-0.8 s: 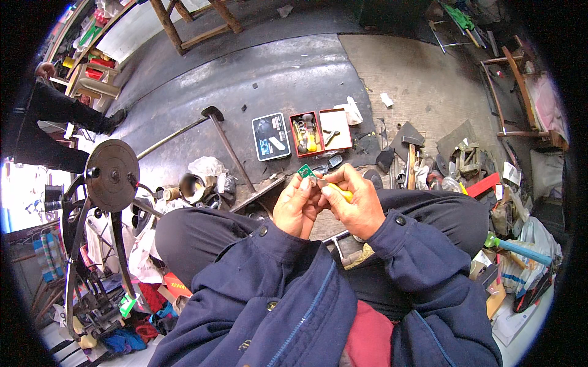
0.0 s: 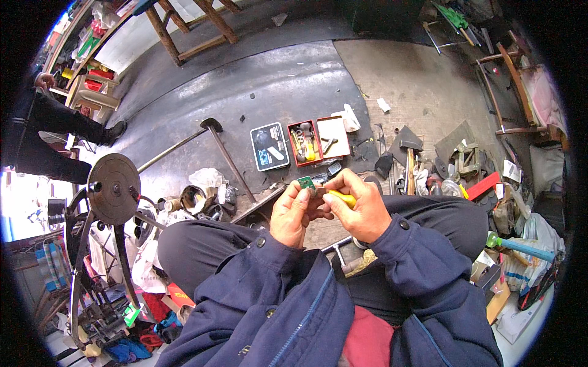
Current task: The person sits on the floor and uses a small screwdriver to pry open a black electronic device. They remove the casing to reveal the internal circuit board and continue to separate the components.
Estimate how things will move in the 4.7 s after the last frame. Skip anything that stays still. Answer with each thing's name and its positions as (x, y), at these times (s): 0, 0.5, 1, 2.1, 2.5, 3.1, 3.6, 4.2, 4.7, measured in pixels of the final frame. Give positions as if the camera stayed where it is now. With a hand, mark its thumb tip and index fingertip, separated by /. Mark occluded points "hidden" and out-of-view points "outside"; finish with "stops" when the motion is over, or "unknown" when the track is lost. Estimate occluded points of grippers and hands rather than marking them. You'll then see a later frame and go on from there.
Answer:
small green circuit board: (306, 183) (312, 188) (322, 198) (320, 191) (329, 193) (330, 194) (305, 181) (308, 181) (310, 188)
small yellow-handled screwdriver: (341, 197) (345, 199) (344, 206) (351, 198) (351, 195) (352, 195) (343, 197) (339, 200) (337, 206)
left hand: (304, 189)/(315, 185) (309, 193)/(321, 190) (319, 203)/(328, 203) (313, 195)/(318, 194) (321, 199)/(321, 200) (323, 198)/(327, 202) (300, 186)/(308, 189) (306, 189)/(314, 192) (307, 193)/(312, 195)
right hand: (328, 199)/(331, 192) (333, 201)/(334, 194) (337, 210)/(339, 200) (339, 205)/(339, 191) (332, 200)/(334, 199) (334, 198)/(336, 197) (330, 198)/(327, 189) (330, 199)/(333, 193) (330, 206)/(332, 199)

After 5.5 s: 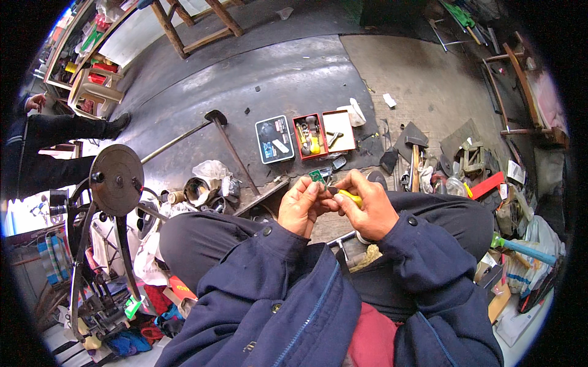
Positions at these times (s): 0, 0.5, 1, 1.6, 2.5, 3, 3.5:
small green circuit board: (317, 177) (322, 183) (329, 193) (332, 184) (333, 191) (335, 191) (333, 184)
small yellow-handled screwdriver: (347, 195) (353, 194) (351, 202) (359, 184) (354, 189) (355, 189) (357, 183)
left hand: (312, 183)/(319, 186) (319, 187)/(325, 186) (324, 197)/(332, 196) (323, 189)/(321, 189) (327, 197)/(325, 199) (327, 194)/(323, 200) (316, 186)/(322, 190)

